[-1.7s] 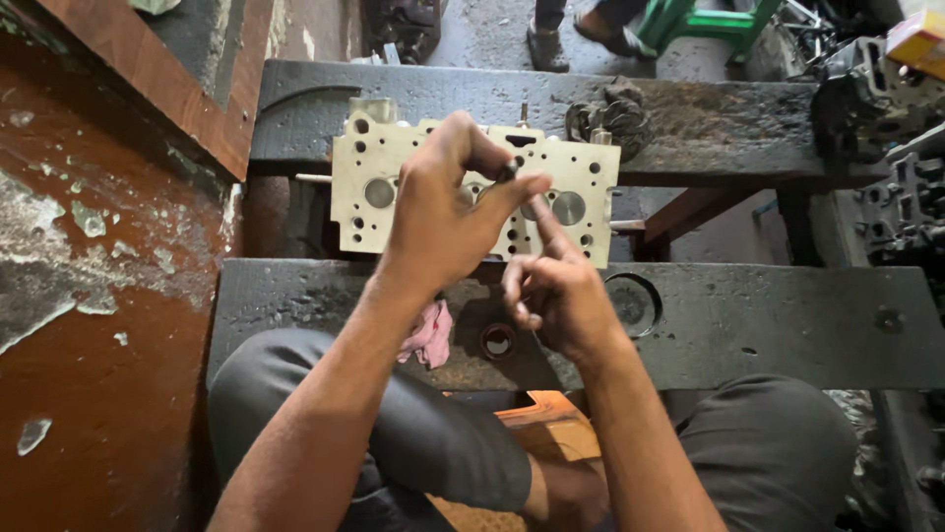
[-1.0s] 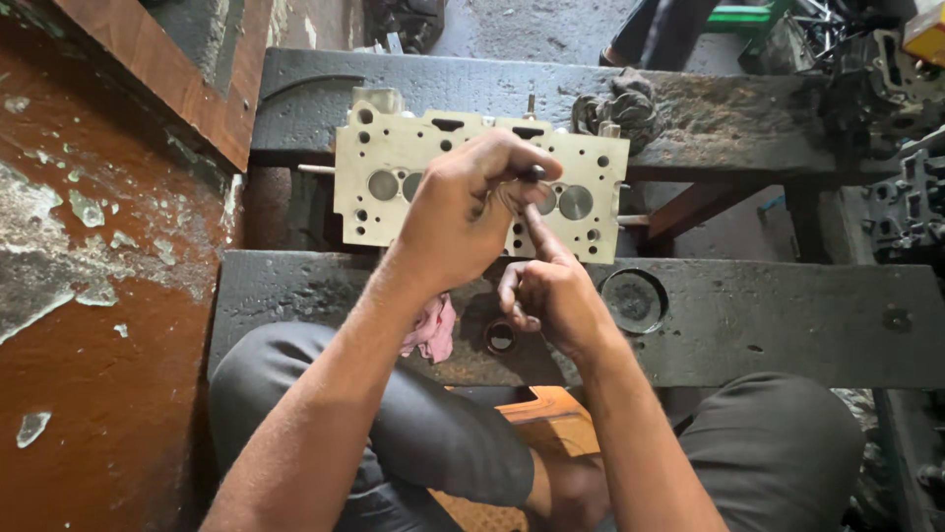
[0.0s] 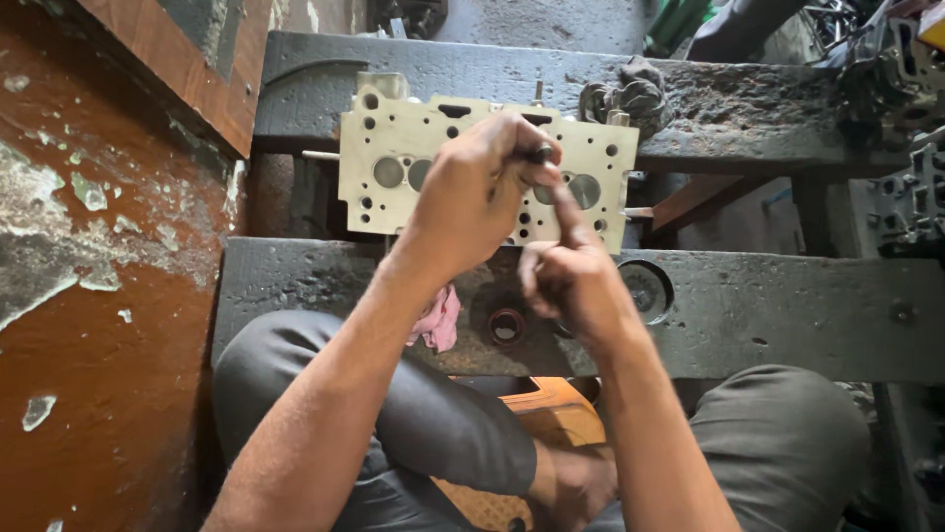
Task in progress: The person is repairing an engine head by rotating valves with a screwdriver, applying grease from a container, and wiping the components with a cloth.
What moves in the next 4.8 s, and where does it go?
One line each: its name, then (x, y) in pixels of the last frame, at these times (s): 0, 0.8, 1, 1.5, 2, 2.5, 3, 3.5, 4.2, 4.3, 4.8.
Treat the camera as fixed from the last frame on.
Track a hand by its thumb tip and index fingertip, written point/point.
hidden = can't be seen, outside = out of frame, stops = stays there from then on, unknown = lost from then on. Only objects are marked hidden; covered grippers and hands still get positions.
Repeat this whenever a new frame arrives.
lapping stick with orange suction cup: (537, 155) (529, 179) (529, 179) (561, 149) (532, 161) (501, 174) (512, 182) (540, 174) (510, 175) stops
pink cloth: (437, 319) (424, 320) (394, 319) stops
left hand: (534, 162)/(544, 151) (502, 122)/(482, 97) (575, 208)/(549, 128) (511, 35)/outside (609, 188)/(545, 81) (598, 226)/(536, 103) (596, 218)/(533, 122) (504, 102)/(489, 39) (595, 237)/(542, 126) (544, 171)/(513, 84) (502, 213)/(493, 165)
right hand: (546, 255)/(545, 180) (434, 345)/(458, 322) (703, 14)/(661, 27) (600, 144)/(586, 133) (570, 149)/(563, 128) (611, 49)/(607, 23) (618, 46)/(622, 11) (566, 125)/(570, 74) (597, 87)/(598, 33) (578, 121)/(570, 70) (656, 16)/outside

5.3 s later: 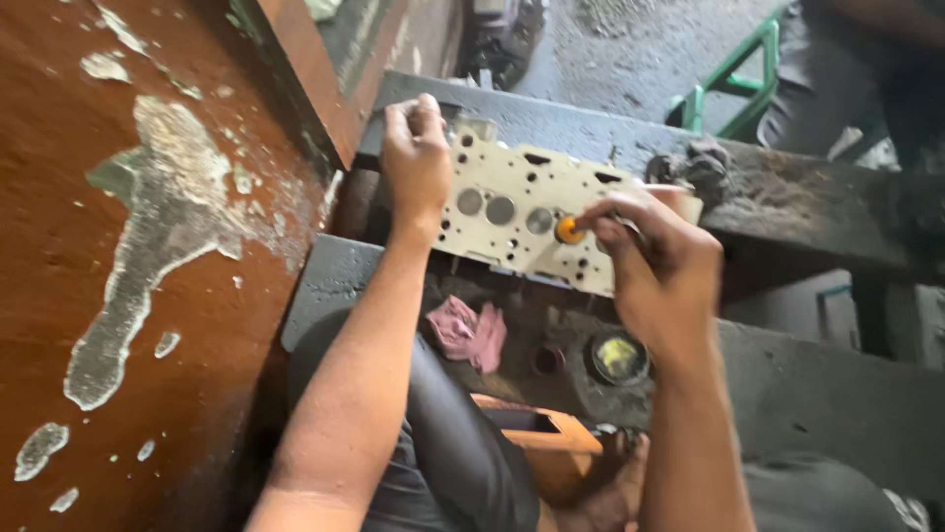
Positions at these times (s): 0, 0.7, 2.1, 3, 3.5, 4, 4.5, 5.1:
lapping stick with orange suction cup: (579, 226) (608, 218) (581, 227) (724, 269) (598, 353) (575, 346) stops
steel engine valve: hidden hidden hidden (640, 225) (558, 191) (538, 181) (530, 177) (550, 185)
dark grey rag: (694, 170) (694, 170) (694, 170) (694, 170) (694, 170) (694, 170) (694, 170) (883, 246)
left hand: (424, 91)/(429, 104) (460, 102)/(441, 120) (466, 116)/(443, 123) (607, 222)/(625, 205) (543, 147)/(554, 153) (515, 137)/(524, 141) (502, 132)/(516, 131) (527, 136)/(542, 132)
right hand: (607, 214)/(596, 211) (623, 219)/(628, 207) (598, 212)/(591, 203) (745, 255)/(711, 264) (598, 388)/(612, 381) (586, 393)/(600, 379) (750, 187)/(752, 160) (893, 279)/(864, 245)

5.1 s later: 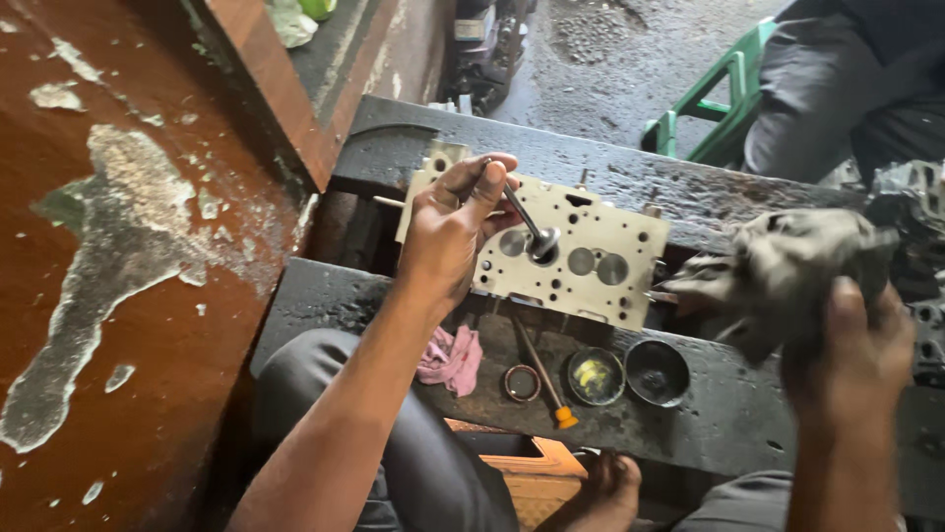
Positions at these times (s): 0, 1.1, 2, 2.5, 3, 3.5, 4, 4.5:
steel engine valve: (521, 213) (613, 324) (604, 275) (619, 332) (624, 329) (611, 347) (557, 336) (547, 327)
dark grey rag: (790, 273) (600, 383) (603, 386) (585, 416) (581, 423) (574, 439) (546, 465) (523, 470)
left hand: (498, 167)/(513, 163) (636, 292)/(604, 282) (626, 287)/(614, 281) (629, 300)/(635, 280) (651, 329)/(615, 306) (629, 320)/(631, 304) (577, 334)/(553, 312) (571, 323)/(540, 289)
right hand: (845, 301)/(819, 269) (623, 373)/(610, 321) (633, 383)/(619, 320) (636, 381)/(603, 356) (629, 391)/(598, 357) (618, 398)/(588, 355) (601, 402)/(556, 364) (574, 414)/(543, 398)

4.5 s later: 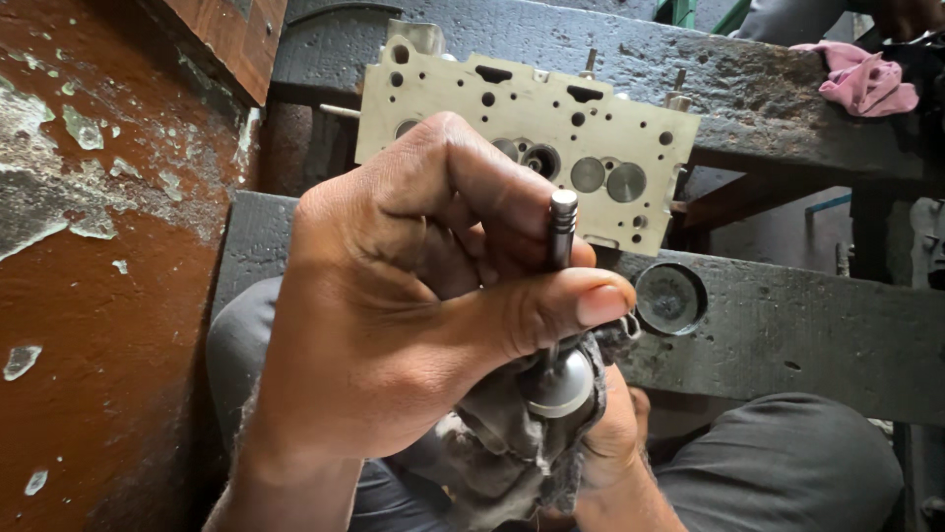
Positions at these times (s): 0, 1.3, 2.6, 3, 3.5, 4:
steel engine valve: (560, 303) hidden (410, 158) (429, 149) (412, 149) hidden
dark grey rag: (520, 436) (590, 214) (603, 143) (583, 191) (615, 100) (516, 292)
left hand: (599, 296)/(547, 242) (520, 183)/(470, 168) (460, 138)/(432, 132) (468, 124)/(442, 122) (448, 119)/(423, 124) (553, 248)/(545, 219)
right hand: (576, 366)/(539, 348) (611, 167)/(594, 149) (543, 193)/(556, 181) (547, 149)/(538, 166) (532, 132)/(544, 141) (521, 327)/(520, 248)

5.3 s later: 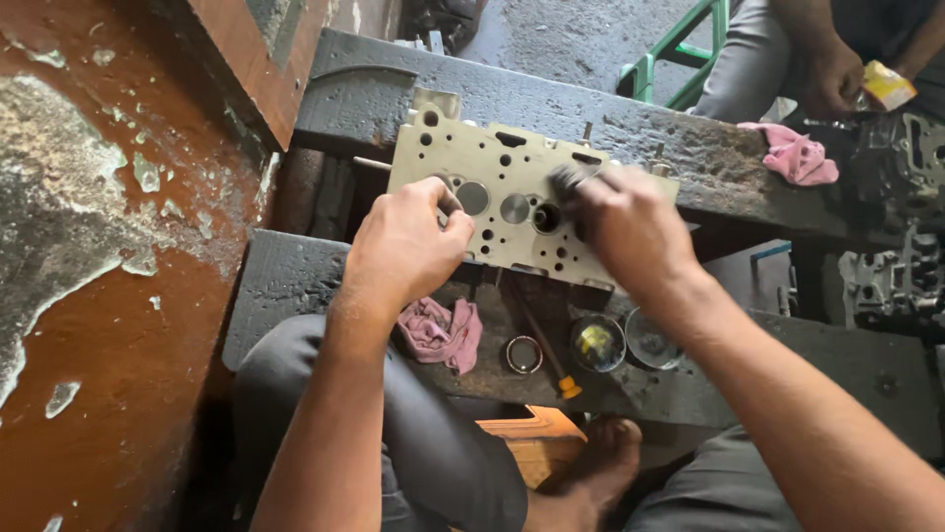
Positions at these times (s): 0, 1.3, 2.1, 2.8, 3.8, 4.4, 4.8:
steel engine valve: (443, 219) hidden (438, 297) hidden hidden hidden hidden
dark grey rag: (576, 189) (720, 144) stops
pink cloth: (442, 332) (523, 315) (530, 258) (561, 197) (607, 162) (543, 352) (617, 312)
left hand: (464, 214)/(451, 212) (523, 281)/(522, 284) (496, 216)/(477, 229) (504, 211)/(484, 217) (497, 208)/(481, 212) (538, 194)/(512, 249) (510, 170)/(491, 167)
right hand: (583, 203)/(569, 171) (617, 316)/(616, 226) (535, 323)/(517, 324) (573, 222)/(563, 197) (548, 230)/(556, 233) (521, 345)/(498, 326) (684, 318)/(626, 282)

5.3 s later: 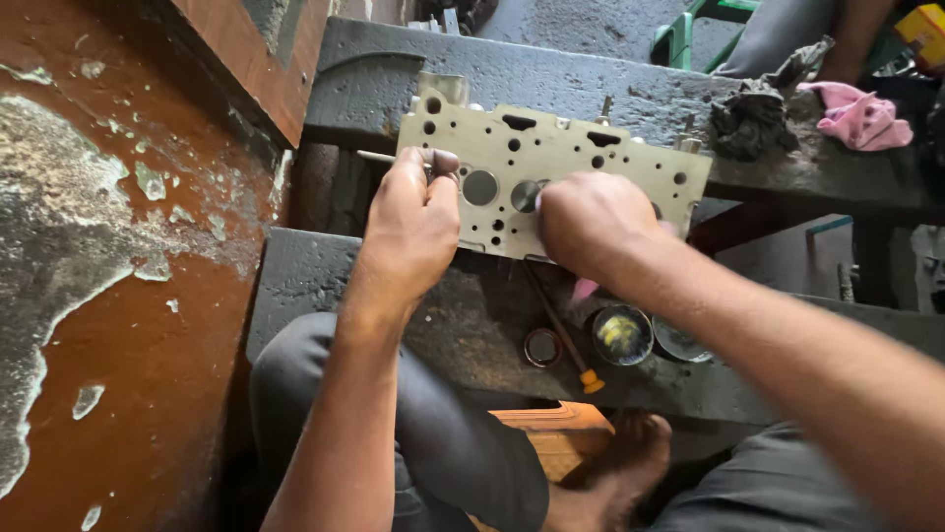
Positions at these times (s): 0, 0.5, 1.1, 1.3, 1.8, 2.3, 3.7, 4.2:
steel engine valve: hidden hidden (444, 274) (444, 253) (446, 199) (483, 181) (433, 156) (435, 153)
pink cloth: (585, 288) (579, 252) (490, 266) (617, 265) (567, 264) (580, 243) hidden (427, 321)
left hand: (443, 173)/(448, 164) (536, 194)/(505, 189) (442, 125)/(451, 173) (503, 178)/(461, 177) (451, 158)/(456, 134) (466, 155)/(481, 129) (399, 125)/(399, 114) (406, 125)/(399, 112)
right hand: (523, 198)/(525, 207) (581, 189)/(548, 207) (527, 335)/(521, 329) (672, 263)/(632, 258) (579, 256)/(577, 242) (605, 223)/(571, 196) (538, 252)/(553, 240) (430, 342)/(435, 321)

